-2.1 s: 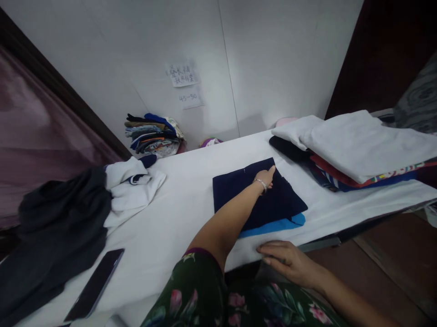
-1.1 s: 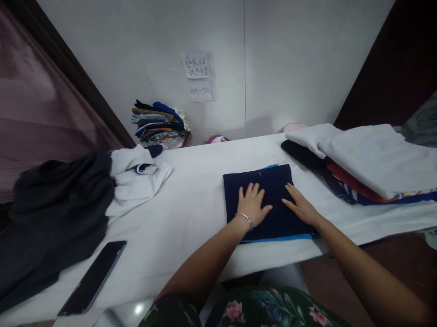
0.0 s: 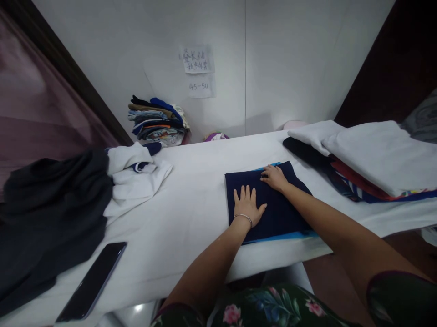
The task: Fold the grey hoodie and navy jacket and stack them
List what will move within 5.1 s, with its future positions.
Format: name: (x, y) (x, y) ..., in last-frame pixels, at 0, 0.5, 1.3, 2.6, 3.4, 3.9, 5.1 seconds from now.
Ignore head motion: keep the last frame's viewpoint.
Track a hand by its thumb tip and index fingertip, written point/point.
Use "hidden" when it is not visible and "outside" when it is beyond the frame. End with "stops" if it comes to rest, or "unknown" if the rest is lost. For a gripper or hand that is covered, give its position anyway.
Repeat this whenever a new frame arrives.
folded navy and blue jacket: (268, 202) (268, 202) (268, 202) (239, 198) stops
left hand: (266, 203)/(254, 189) (266, 203)/(254, 189) (266, 203)/(254, 188) (211, 196)/(206, 194) (212, 228)/(215, 214) (214, 228)/(216, 213) (225, 177)/(219, 172)

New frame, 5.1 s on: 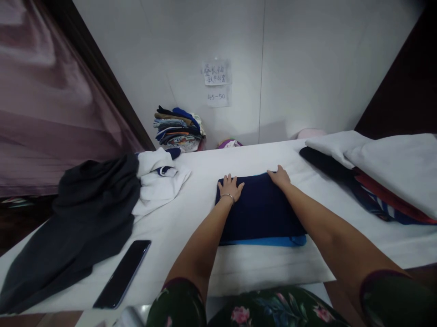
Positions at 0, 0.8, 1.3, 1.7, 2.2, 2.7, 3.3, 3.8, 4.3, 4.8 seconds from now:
folded navy and blue jacket: (258, 208) (258, 208) (258, 208) (258, 208) (258, 208) (258, 208) (258, 208) (257, 211) (256, 209) (247, 210)
right hand: (268, 171)/(277, 167) (249, 186)/(250, 178) (257, 181)/(264, 175) (247, 198)/(249, 187) (250, 199)/(254, 190) (258, 189)/(263, 181) (263, 208)/(265, 195) (281, 205)/(285, 194) (282, 202)/(278, 202) (270, 211)/(269, 205)

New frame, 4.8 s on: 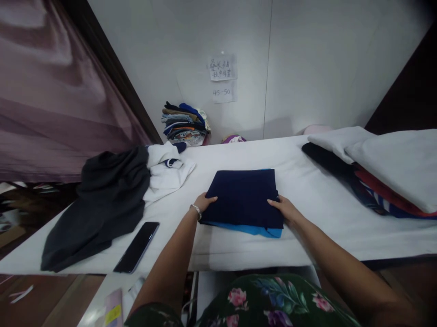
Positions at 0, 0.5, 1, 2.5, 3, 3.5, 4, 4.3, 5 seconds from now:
left hand: (219, 197)/(214, 195) (260, 216)/(256, 196) (261, 220)/(262, 202) (215, 210)/(211, 209) (220, 211)/(215, 208) (237, 210)/(230, 198) stops
right hand: (266, 201)/(266, 196) (250, 178)/(252, 167) (247, 178)/(253, 171) (279, 202)/(284, 193) (277, 199)/(282, 187) (265, 173)/(266, 170) (258, 175)/(262, 164) (247, 188)/(250, 178) (266, 184)/(268, 179)

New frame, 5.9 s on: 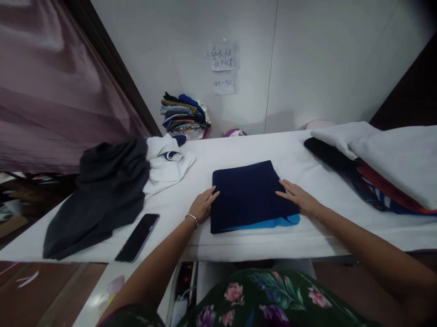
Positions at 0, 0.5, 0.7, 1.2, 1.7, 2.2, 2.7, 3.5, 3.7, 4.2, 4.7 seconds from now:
folded navy and blue jacket: (250, 196) (251, 173) (257, 187) (253, 196) stops
left hand: (209, 204)/(218, 192) (208, 162)/(210, 169) (217, 164)/(219, 174) (232, 179)/(225, 173) (241, 187)/(233, 178) (241, 187)/(235, 178) (254, 201)/(253, 200) (247, 205)/(247, 208) (204, 190)/(203, 198) (223, 190)/(221, 193) (210, 185)/(203, 180)
right hand: (286, 206)/(276, 194) (299, 151)/(292, 157) (282, 156)/(280, 165) (259, 177)/(259, 166) (252, 184)/(256, 174) (260, 172)/(264, 166) stops

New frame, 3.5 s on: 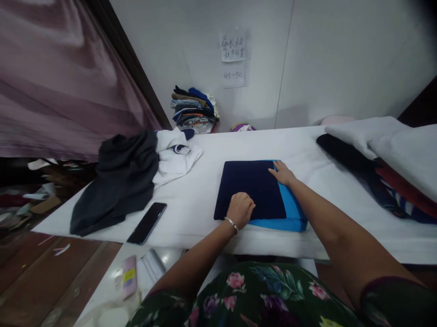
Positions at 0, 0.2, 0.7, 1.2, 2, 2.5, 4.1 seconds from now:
left hand: (250, 201)/(250, 203) (208, 184)/(207, 191) (227, 185)/(225, 188) (215, 179)/(208, 174) (237, 184)/(229, 176) (226, 177)/(220, 179) (229, 176)/(231, 184)
right hand: (269, 168)/(273, 162) (269, 169)/(273, 162) (269, 169)/(274, 162) (269, 169)/(273, 162) (283, 187)/(287, 175) (283, 168)/(283, 173) (286, 187)/(290, 178)

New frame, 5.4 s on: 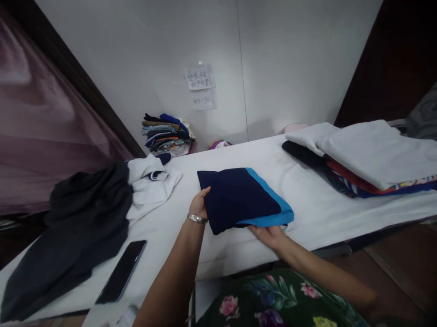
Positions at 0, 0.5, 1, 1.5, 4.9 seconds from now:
folded navy and blue jacket: (240, 198) (241, 210) (240, 209) (240, 211) (333, 127)
left hand: (211, 188)/(219, 192) (210, 215)/(215, 216) (212, 215)/(218, 213) (216, 213)/(220, 212) (255, 216)/(252, 219)
right hand: (260, 209)/(252, 206) (285, 209)/(272, 204) (257, 211)/(256, 205) (261, 202)/(255, 200) (332, 135)/(336, 131)

